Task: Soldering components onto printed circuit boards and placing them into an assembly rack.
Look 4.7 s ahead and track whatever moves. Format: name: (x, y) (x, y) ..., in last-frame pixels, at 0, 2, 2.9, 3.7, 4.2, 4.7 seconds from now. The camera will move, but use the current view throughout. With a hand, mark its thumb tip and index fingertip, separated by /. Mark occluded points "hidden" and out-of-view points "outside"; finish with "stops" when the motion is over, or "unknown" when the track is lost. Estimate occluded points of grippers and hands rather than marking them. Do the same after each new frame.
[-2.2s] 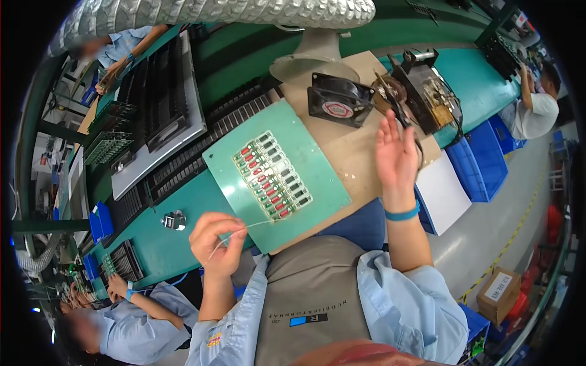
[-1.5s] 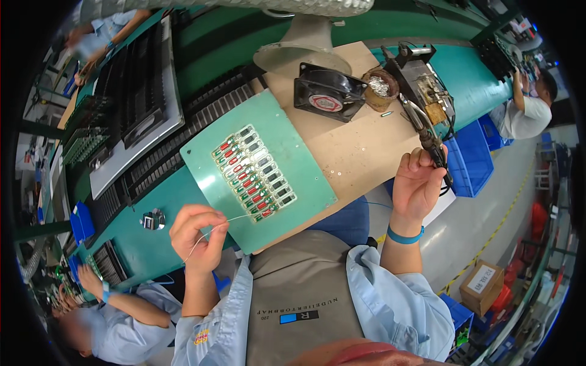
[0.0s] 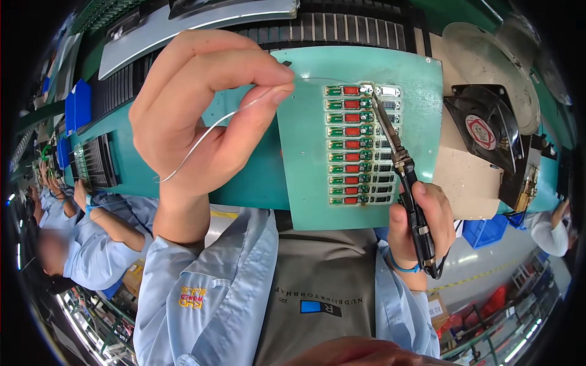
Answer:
black-handled soldering iron: (407, 178) (404, 169) (419, 172) (406, 178) (406, 174) (419, 185)
thin silver solder wire: (238, 111) hidden (264, 119) (277, 142) (291, 143) (279, 132)
right hand: (387, 202)/(410, 186) (382, 202)/(410, 181) (402, 217)/(432, 188) (389, 213)/(415, 196) (394, 219)/(419, 192) (402, 232)/(429, 204)

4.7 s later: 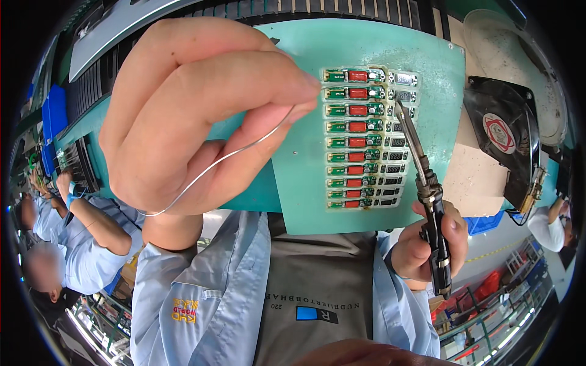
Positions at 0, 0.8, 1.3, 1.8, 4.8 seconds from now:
black-handled soldering iron: (430, 193) (413, 193) (415, 194) (414, 195) (409, 204)
thin silver solder wire: (261, 139) (277, 155) (282, 161) hidden (297, 171)
left hand: (283, 100)/(284, 84) (301, 118)/(306, 107) (302, 121)/(310, 108) unknown
right hand: (407, 243)/(439, 213) (395, 229)/(424, 207) (397, 228)/(423, 210) (395, 230)/(423, 212) (390, 240)/(419, 223)

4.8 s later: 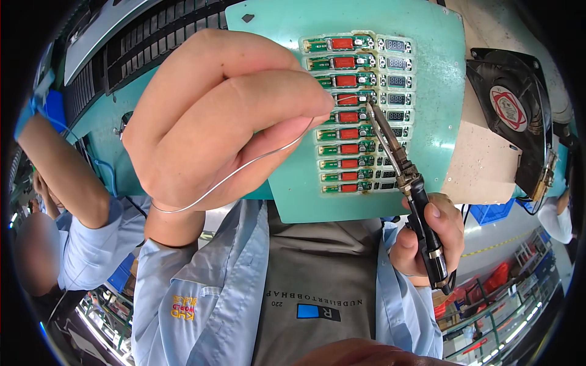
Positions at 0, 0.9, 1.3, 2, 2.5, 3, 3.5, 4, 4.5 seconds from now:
black-handled soldering iron: (413, 188) (414, 203) (415, 203) (416, 202) (413, 202) (410, 200) (423, 207) (411, 214) hidden
thin silver solder wire: (277, 150) (272, 165) (273, 164) (275, 163) (274, 163) (273, 163) (271, 163) (277, 179) hidden
left hand: (296, 108)/(301, 94) (298, 129)/(302, 114) unknown
right hand: (393, 229)/(425, 210) (394, 241)/(425, 224) (393, 238)/(424, 222) (394, 237)/(424, 220) (392, 240)/(421, 218) (387, 239)/(417, 218) (407, 260)/(435, 229) (394, 263)/(423, 230) unknown

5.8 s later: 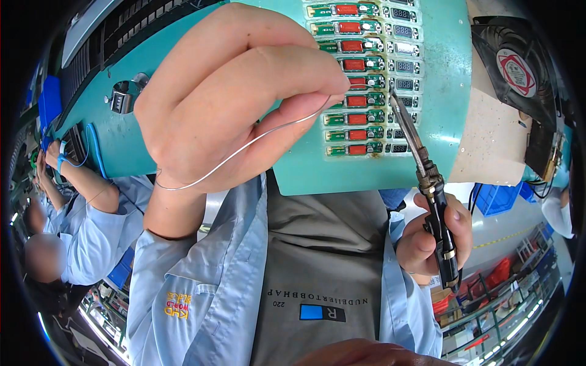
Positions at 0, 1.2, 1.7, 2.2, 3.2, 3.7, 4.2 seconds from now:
black-handled soldering iron: (431, 185) (436, 181) (425, 189) (428, 184) (427, 198) stops
thin silver solder wire: (279, 126) (290, 109) (299, 135) (319, 132) (306, 146) (316, 152) (321, 148)
left hand: (321, 91)/(333, 72) (336, 85)/(346, 64) (341, 107)/(352, 90) (355, 111)/(369, 95) (346, 121)/(359, 109) (351, 125)/(366, 117) (352, 120)/(370, 112)
right hand: (414, 251)/(449, 209) (420, 244)/(453, 205) (407, 237)/(440, 211) (411, 231)/(441, 206) (409, 244)/(444, 222) (406, 239)/(437, 215) (407, 238)/(437, 215)

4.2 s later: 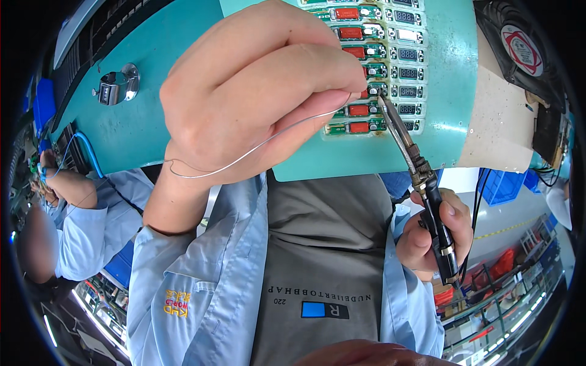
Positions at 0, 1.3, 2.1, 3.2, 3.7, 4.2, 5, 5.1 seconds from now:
black-handled soldering iron: (426, 183) (420, 201) (418, 199) (417, 202) (415, 200) (416, 201) (415, 217) (412, 216)
thin silver solder wire: (293, 124) (293, 147) (292, 139) (280, 140) (286, 140) (286, 140) (281, 154) (284, 154)
left hand: (332, 90)/(352, 77) (335, 112)/(357, 106) (335, 105)/(354, 100) (327, 108)/(343, 100) (333, 108)/(351, 102) (332, 105)/(350, 99) (329, 123)/(344, 116) (333, 125)/(349, 119)
right hand: (406, 234)/(441, 207) (402, 243)/(436, 216) (399, 242)/(433, 216) (400, 254)/(434, 214) (394, 248)/(432, 216) (397, 246)/(433, 217) (398, 260)/(436, 233) (395, 258)/(432, 231)

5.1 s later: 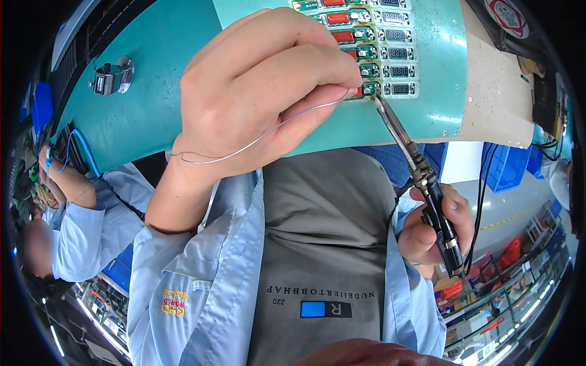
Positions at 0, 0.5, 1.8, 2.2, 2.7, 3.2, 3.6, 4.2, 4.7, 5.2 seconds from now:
green fixture plate with circuit boards: (353, 5) (353, 5) (353, 5) (353, 5) (353, 5) (353, 5) (338, 20) (318, 45) (295, 75) hidden
black-handled soldering iron: (425, 180) (421, 177) (481, 193) (538, 155) (541, 76) stops
thin silver solder wire: (289, 119) (296, 124) (262, 115) (223, 136) (178, 183) (198, 161) (182, 92) (160, 116) (139, 128) hidden
left hand: (337, 90)/(352, 80) (335, 91)/(355, 84) (307, 90)/(318, 81) (284, 104)/(292, 96) (239, 156)/(250, 141) (215, 111)/(230, 80) (224, 63)/(226, 41) (202, 68)/(206, 35) (169, 82)/(174, 41) (236, 231)/(191, 171)
right hand: (409, 235)/(445, 202) (406, 227)/(440, 199) (465, 260)/(488, 234) (520, 170)/(529, 156) (533, 110)/(532, 90) (519, 107)/(512, 81) (450, 83)/(442, 66) (464, 148)/(462, 110) (446, 185)/(459, 138) (479, 125)/(490, 82)

